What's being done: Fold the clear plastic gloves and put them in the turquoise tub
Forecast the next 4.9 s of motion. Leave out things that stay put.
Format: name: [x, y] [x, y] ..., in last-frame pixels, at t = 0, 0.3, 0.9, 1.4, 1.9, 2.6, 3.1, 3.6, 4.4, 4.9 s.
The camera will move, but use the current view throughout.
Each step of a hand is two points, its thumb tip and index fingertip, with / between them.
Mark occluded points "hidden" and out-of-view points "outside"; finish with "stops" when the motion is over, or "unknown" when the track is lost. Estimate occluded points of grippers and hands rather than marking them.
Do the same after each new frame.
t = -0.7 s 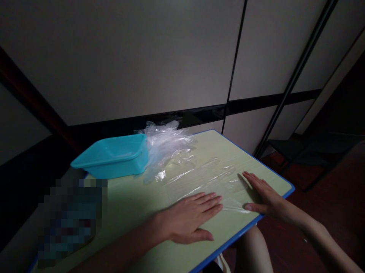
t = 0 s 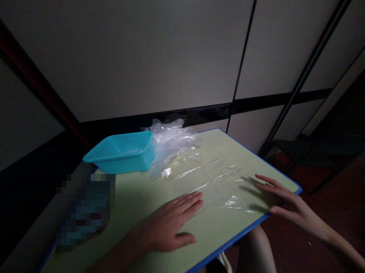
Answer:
clear plastic glove: [212, 187] [212, 187] [224, 198] [234, 188] [213, 187] [219, 192] [216, 194] [214, 190] [213, 186] [212, 188]
left hand: [196, 244]/[206, 204] [196, 245]/[208, 207] [196, 239]/[212, 217] [193, 192]/[198, 206] [189, 171]/[186, 176] [217, 221]/[223, 197] [223, 174]/[214, 161] [202, 184]/[195, 167] [204, 186]/[194, 166] [204, 186]/[193, 166]
right hand: [267, 208]/[255, 187] [260, 225]/[247, 212] [268, 203]/[257, 205] [264, 129]/[263, 132] [221, 153]/[223, 151] [222, 151]/[217, 150] [216, 162]/[209, 154] unknown

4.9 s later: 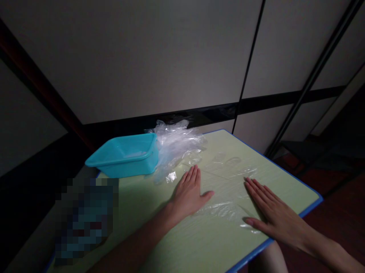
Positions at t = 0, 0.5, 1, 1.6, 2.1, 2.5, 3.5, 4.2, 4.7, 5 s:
left hand: [212, 192]/[199, 170] [247, 196]/[230, 169] [238, 199]/[225, 176] unknown

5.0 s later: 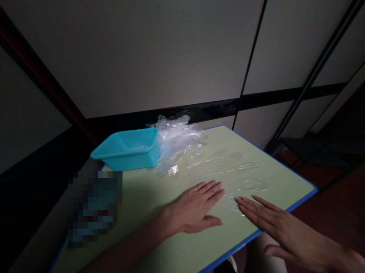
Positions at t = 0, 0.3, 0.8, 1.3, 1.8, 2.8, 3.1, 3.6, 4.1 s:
left hand: [227, 225]/[228, 193] [210, 210]/[215, 183] [206, 195]/[208, 188] [205, 191]/[206, 185] [225, 230]/[227, 197] [233, 243]/[224, 196] [204, 192]/[208, 176] [194, 186]/[199, 175] [193, 187]/[199, 175]
right hand: [265, 260]/[241, 209] [265, 244]/[245, 211] [258, 227]/[251, 229] [239, 177]/[237, 181] [234, 225]/[223, 188] [242, 212]/[231, 180] [230, 154]/[228, 153] [222, 151]/[225, 152] [226, 152]/[230, 156]

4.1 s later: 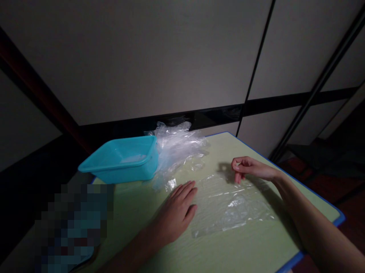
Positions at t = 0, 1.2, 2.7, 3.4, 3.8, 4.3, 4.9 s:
clear plastic glove: [226, 201] [226, 201] [230, 221] [231, 228] stops
left hand: [194, 206]/[200, 192] [194, 206]/[201, 190] [222, 270]/[236, 247] [207, 234]/[222, 223] [209, 242]/[226, 237] [211, 247]/[228, 241] [212, 250]/[228, 242]
right hand: [232, 166]/[236, 171] [236, 158]/[236, 165] [226, 176]/[220, 177] [233, 153]/[230, 165] [231, 156]/[236, 167] [226, 163]/[225, 171] [227, 158]/[225, 163]

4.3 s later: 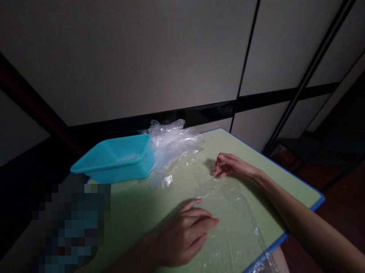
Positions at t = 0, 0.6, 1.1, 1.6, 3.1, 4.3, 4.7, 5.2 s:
left hand: [206, 234]/[221, 227] [207, 236]/[222, 228] [207, 238]/[220, 230] [203, 227]/[218, 216] [195, 190]/[203, 176] [196, 191]/[205, 179] [196, 192]/[204, 178] [217, 224]/[231, 205]
right hand: [219, 157]/[218, 165] [220, 152]/[218, 157] [214, 156]/[212, 166] [217, 153]/[216, 164] [247, 191]/[235, 189] [247, 189]/[237, 188] [248, 184]/[240, 187] [228, 153]/[226, 163]

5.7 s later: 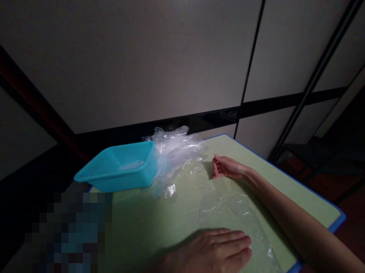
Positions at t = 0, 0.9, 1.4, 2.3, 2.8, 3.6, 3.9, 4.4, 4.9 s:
left hand: [242, 268]/[254, 256] [245, 267]/[255, 254] [245, 268]/[256, 255] outside/[258, 256] outside/[257, 256] outside/[262, 247] [207, 193]/[222, 186] [210, 197]/[221, 189] [196, 181]/[210, 185]
right hand: [213, 154]/[216, 167] [217, 153]/[217, 168] [216, 157]/[220, 175] [219, 161]/[223, 176] [227, 147]/[227, 161] [227, 148]/[225, 160] [241, 165]/[237, 184] [238, 193]/[241, 210] [254, 197]/[256, 211]

